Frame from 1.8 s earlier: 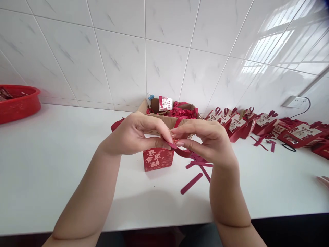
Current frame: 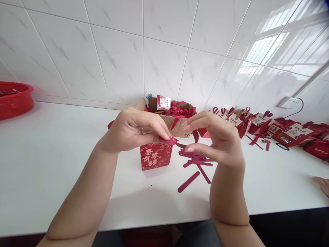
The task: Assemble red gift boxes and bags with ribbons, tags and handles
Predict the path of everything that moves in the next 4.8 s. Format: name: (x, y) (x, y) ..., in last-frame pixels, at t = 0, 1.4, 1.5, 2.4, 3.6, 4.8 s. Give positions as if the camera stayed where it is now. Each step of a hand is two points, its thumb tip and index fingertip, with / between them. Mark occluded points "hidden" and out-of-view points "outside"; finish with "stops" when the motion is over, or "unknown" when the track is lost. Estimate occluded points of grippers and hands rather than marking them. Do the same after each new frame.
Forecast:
maroon handle strap: (184, 143) (175, 131) (174, 130) (176, 144) (164, 136) (163, 137)
left hand: (169, 137)/(168, 144) (168, 126)/(174, 117) (169, 127)/(175, 116) (150, 142)/(147, 138) (156, 140)/(154, 138) (153, 141)/(157, 142)
right hand: (184, 150)/(187, 136) (172, 130)/(174, 128) (172, 129)/(173, 128) (177, 150)/(176, 150) (165, 146)/(163, 148) (162, 142)/(160, 143)

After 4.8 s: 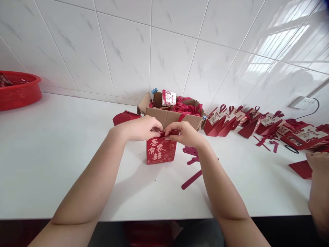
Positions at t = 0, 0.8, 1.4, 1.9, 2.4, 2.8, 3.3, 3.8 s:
red gift bag with gold characters: (161, 149) (160, 149) (161, 149) (161, 149) (163, 151) stops
left hand: (158, 136)/(162, 138) (159, 136)/(163, 136) (161, 138)/(165, 137) (161, 138)/(163, 135) (166, 143)/(163, 137) (169, 143)/(166, 139) (170, 145)/(166, 141) (169, 140)/(164, 137)
right hand: (167, 138)/(165, 139) (166, 136)/(165, 137) (167, 138)/(167, 138) (167, 135)/(169, 133) (165, 138)/(174, 137) (168, 140)/(176, 139) (170, 142)/(173, 140) (180, 152)/(176, 143)

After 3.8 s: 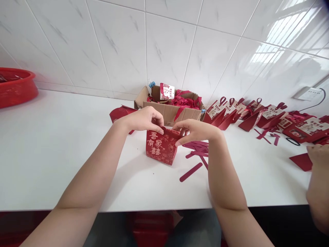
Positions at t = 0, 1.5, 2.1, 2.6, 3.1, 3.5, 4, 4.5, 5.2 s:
red gift bag with gold characters: (162, 145) (161, 136) (171, 131) (173, 128) (181, 135) (177, 136) (165, 136) stops
maroon handle strap: hidden (168, 118) (176, 116) (181, 114) (182, 121) (182, 119) (171, 116) stops
left hand: (165, 133)/(161, 131) (160, 126)/(153, 130) (163, 116)/(159, 129) (168, 115)/(165, 127) (170, 119)/(151, 139) (167, 116)/(155, 135) (168, 122)/(166, 119) (168, 121)/(164, 120) (170, 122)/(167, 116)
right hand: (176, 145)/(173, 137) (175, 114)/(170, 116) (178, 119)/(174, 120) (179, 115)/(176, 116) (179, 119)/(178, 124) (180, 118)/(177, 124) (169, 123)/(169, 120) (167, 121)/(166, 117) (168, 121)/(166, 119)

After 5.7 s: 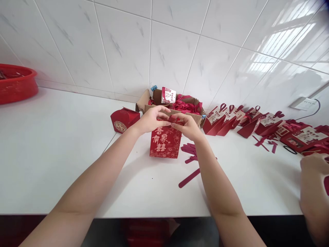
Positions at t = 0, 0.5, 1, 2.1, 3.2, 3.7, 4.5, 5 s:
red gift bag with gold characters: (166, 141) (165, 138) (162, 139) (163, 139) (164, 139) (168, 147) (165, 143) (181, 130)
maroon handle strap: (173, 119) (171, 119) (171, 119) (171, 119) (170, 123) (176, 130) (177, 129) (198, 115)
left hand: (172, 124)/(171, 114) (170, 123)/(166, 114) (170, 124)/(167, 117) (169, 125)/(168, 116) (160, 128)/(161, 125) (164, 135)/(161, 138) (161, 130)/(159, 137) (161, 118)/(160, 111)
right hand: (170, 123)/(170, 121) (169, 123)/(168, 121) (168, 124)/(167, 119) (168, 122)/(169, 124) (164, 128)/(173, 128) (175, 133)/(176, 133) (184, 132)/(181, 138) (193, 118)/(193, 120)

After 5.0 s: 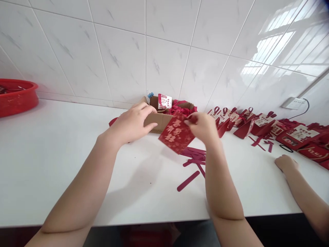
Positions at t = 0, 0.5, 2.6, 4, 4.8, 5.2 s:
red gift bag with gold characters: (177, 134) (221, 136) (214, 137) (214, 137) (214, 137) hidden
small red gift box: (113, 122) (113, 122) (149, 145) stops
red satin ribbon: hidden hidden (229, 106) (194, 146) (193, 124) (194, 128)
left hand: (156, 124)/(156, 117) (159, 127)/(159, 121) (145, 146)/(148, 123) (153, 133)/(148, 136) (173, 133)/(168, 138) (166, 133)/(166, 128)
right hand: (187, 122)/(187, 124) (229, 122)/(232, 123) (200, 122)/(201, 126) (194, 134)/(199, 140) (196, 116)/(198, 122) (195, 125)/(197, 131)

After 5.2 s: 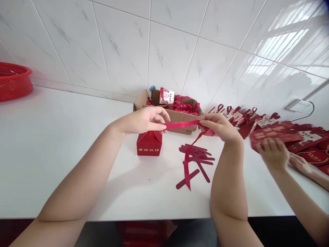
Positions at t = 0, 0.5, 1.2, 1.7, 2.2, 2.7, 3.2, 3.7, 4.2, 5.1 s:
small red gift box: (149, 143) (149, 143) (149, 141) (151, 143) (154, 143) (157, 144) (156, 142) (157, 144) stops
red satin ribbon: (198, 125) (176, 147) (175, 146) (175, 150) (175, 152) (175, 152) (174, 152) (174, 153) (174, 150) (140, 116)
left hand: (168, 128)/(168, 123) (171, 127)/(174, 116) (152, 132)/(152, 131) (158, 134)/(157, 134) (159, 126)/(157, 127) (159, 131)/(155, 127) (152, 125)/(154, 120) (154, 127)/(156, 121) (155, 124)/(150, 125) (85, 56)/(86, 62)
right hand: (199, 122)/(201, 129) (169, 128)/(168, 134) (166, 127)/(173, 133) (164, 130)/(171, 136) (162, 122)/(162, 129) (161, 122)/(163, 128) (155, 128)/(157, 134) (155, 128)/(157, 135) (156, 126)/(156, 131) (168, 149)/(177, 151)

